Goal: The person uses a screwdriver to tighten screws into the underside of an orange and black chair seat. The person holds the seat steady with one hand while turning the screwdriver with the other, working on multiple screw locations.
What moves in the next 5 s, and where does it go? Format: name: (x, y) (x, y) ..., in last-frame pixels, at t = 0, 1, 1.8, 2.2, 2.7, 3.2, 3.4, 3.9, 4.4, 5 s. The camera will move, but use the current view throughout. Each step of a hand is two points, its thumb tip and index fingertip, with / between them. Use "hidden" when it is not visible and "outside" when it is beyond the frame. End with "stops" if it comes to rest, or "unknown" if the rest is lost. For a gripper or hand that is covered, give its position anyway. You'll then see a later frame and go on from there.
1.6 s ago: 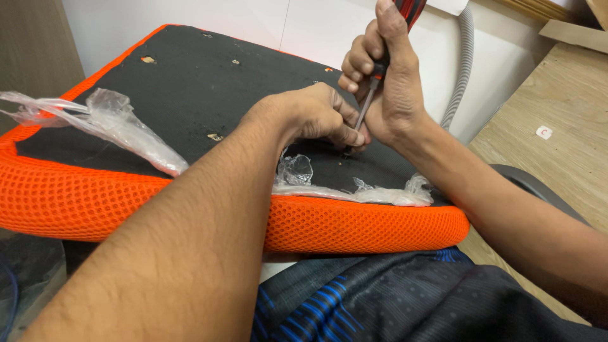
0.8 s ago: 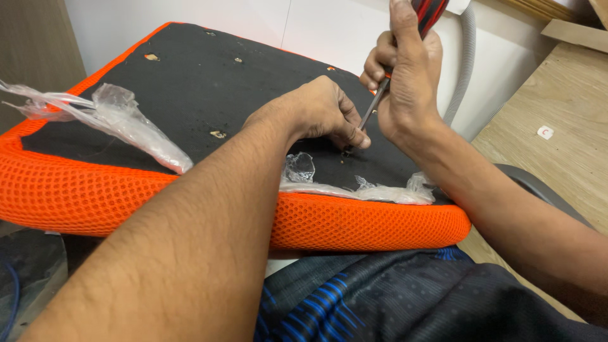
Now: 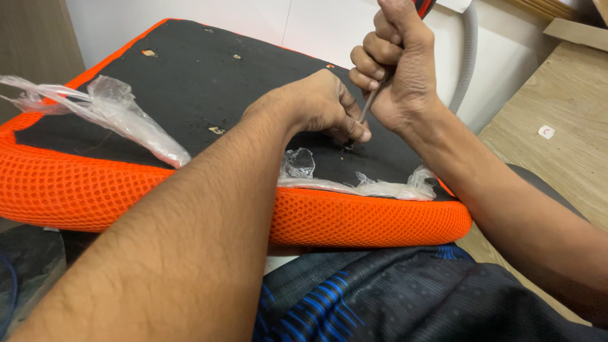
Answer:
red and black screwdriver: (389, 70) (389, 62) (382, 62) (387, 63) (385, 58) (387, 59) (393, 61) (382, 56) (382, 59) (381, 63)
left hand: (366, 140)/(356, 130) (367, 133)/(363, 128) (369, 142)/(363, 135) (365, 146)/(359, 135) (373, 126)/(365, 131) (372, 131)/(366, 130) (373, 133)/(366, 131) (370, 135)/(369, 135) (367, 134)/(362, 133) (370, 128)/(364, 128)
right hand: outside/(400, 44) outside/(395, 40) outside/(386, 37) outside/(401, 39) outside/(403, 49) outside/(394, 25) outside/(407, 13) outside/(382, 14) outside/(387, 30) outside/(393, 25)

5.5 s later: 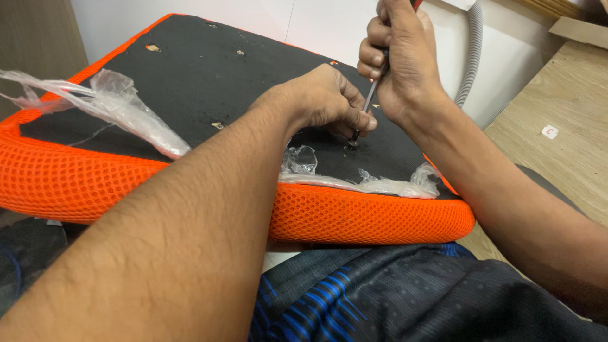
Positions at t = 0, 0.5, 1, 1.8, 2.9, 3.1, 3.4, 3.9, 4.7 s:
red and black screwdriver: (385, 63) (378, 48) (375, 51) (381, 54) (387, 53) (386, 55) (382, 52) (383, 57) (374, 54)
left hand: (374, 129)/(362, 125) (376, 131)/(365, 132) (371, 128)/(366, 130) (368, 119)/(366, 122) (373, 130)/(365, 128) (373, 129)/(365, 127) (373, 109)/(372, 117) (374, 122)/(364, 123) (373, 128)/(351, 122)
right hand: outside/(389, 21) outside/(387, 25) outside/(374, 20) outside/(384, 24) outside/(391, 19) outside/(408, 31) outside/(391, 27) outside/(389, 22) outside/(382, 23)

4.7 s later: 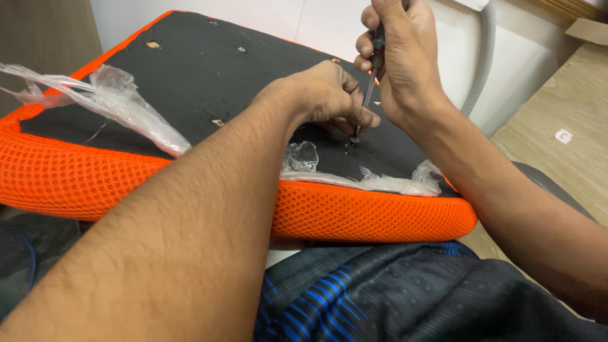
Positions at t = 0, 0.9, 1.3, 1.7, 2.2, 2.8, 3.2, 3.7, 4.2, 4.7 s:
small dark screw: (354, 140) hidden hidden (343, 133) (347, 140) (347, 145) (349, 145) hidden hidden hidden
left hand: (377, 127)/(355, 120) (352, 137)/(353, 130) (353, 134)/(353, 128) (355, 127)/(354, 123) (362, 136)/(348, 128) (365, 142)/(353, 134) (365, 143)/(350, 135) (364, 150)/(360, 136) (364, 155)/(345, 140) (373, 155)/(342, 129)
right hand: outside/(387, 21) outside/(387, 17) outside/(387, 14) outside/(394, 17) outside/(396, 20) outside/(396, 23) outside/(371, 13) outside/(367, 12) outside/(373, 20) outside/(384, 23)

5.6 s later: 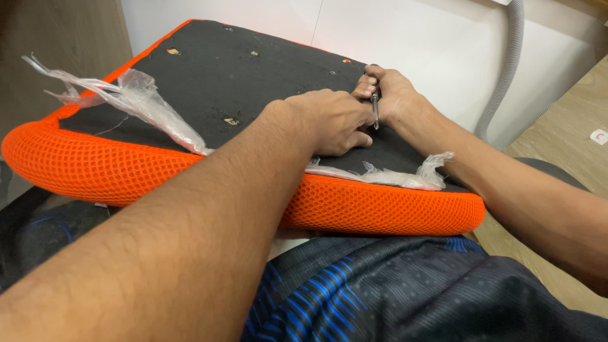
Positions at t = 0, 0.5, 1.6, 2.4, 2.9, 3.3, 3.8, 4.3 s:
red and black screwdriver: (374, 97) (371, 82) (324, 88) stops
left hand: (366, 145)/(358, 134) (382, 100)/(346, 99) (308, 117)/(300, 108) stops
right hand: (366, 68)/(375, 78) (371, 71)/(372, 77) (345, 142)/(355, 138) (350, 145)/(361, 134) (369, 140)/(353, 137) (353, 146)/(351, 131) (365, 139)/(351, 137) (352, 147)/(353, 139)

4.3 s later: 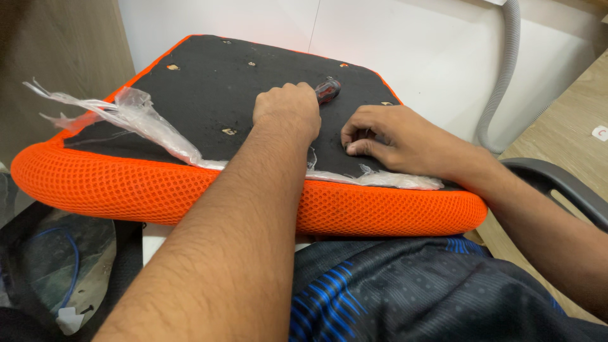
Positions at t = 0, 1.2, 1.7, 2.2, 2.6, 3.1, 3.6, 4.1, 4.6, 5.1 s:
red and black screwdriver: (322, 93) (128, 59) (127, 49) (138, 42) (140, 34) (169, 41) stops
orange and black chair seat: (253, 131) (273, 127) (281, 127) (294, 132) (291, 138) (296, 136) (293, 134) stops
small dark screw: hidden hidden hidden hidden (214, 45) (208, 50) (203, 55) (198, 59) stops
left hand: (306, 120)/(297, 109) (146, 85)/(112, 85) (146, 73)/(108, 73) (150, 67)/(118, 67) (161, 52)/(143, 56) (186, 60)/(171, 58) (184, 53)/(170, 53) stops
right hand: (350, 152)/(350, 143) (275, 151)/(246, 150) (274, 125)/(261, 133) (194, 30)/(200, 46) (210, 31)/(203, 37) (198, 54)/(198, 42) (199, 57)/(201, 43) (200, 54)/(199, 49) (194, 52)/(209, 48) (193, 49)/(206, 51)

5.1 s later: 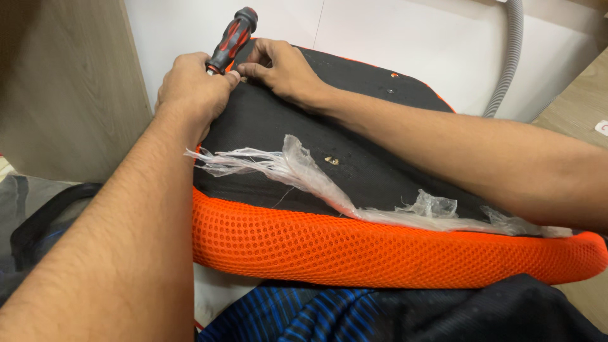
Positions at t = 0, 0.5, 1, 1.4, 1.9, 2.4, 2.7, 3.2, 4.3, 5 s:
red and black screwdriver: (220, 62) (217, 59) (219, 61) (217, 60) (218, 59) (217, 59) (218, 54) (224, 48) hidden (291, 7)
small dark screw: (243, 79) hidden hidden hidden hidden hidden (250, 64) hidden hidden hidden
left hand: (236, 78)/(220, 79) (235, 77)/(221, 79) (237, 78)/(220, 81) (236, 76)/(219, 80) (238, 76)/(221, 78) (234, 75)/(220, 78) (235, 70)/(220, 71) (239, 67)/(220, 66) (258, 0)/(269, 13) (261, 58)/(251, 48)
right hand: (239, 69)/(250, 69) (238, 71)/(243, 68) (238, 73)/(253, 71) (241, 72)/(251, 70) (241, 73)/(248, 70) (240, 73)/(245, 72) (241, 72)/(244, 66) (245, 67)/(248, 62) (253, 47)/(248, 42) (283, 12)/(278, 21)

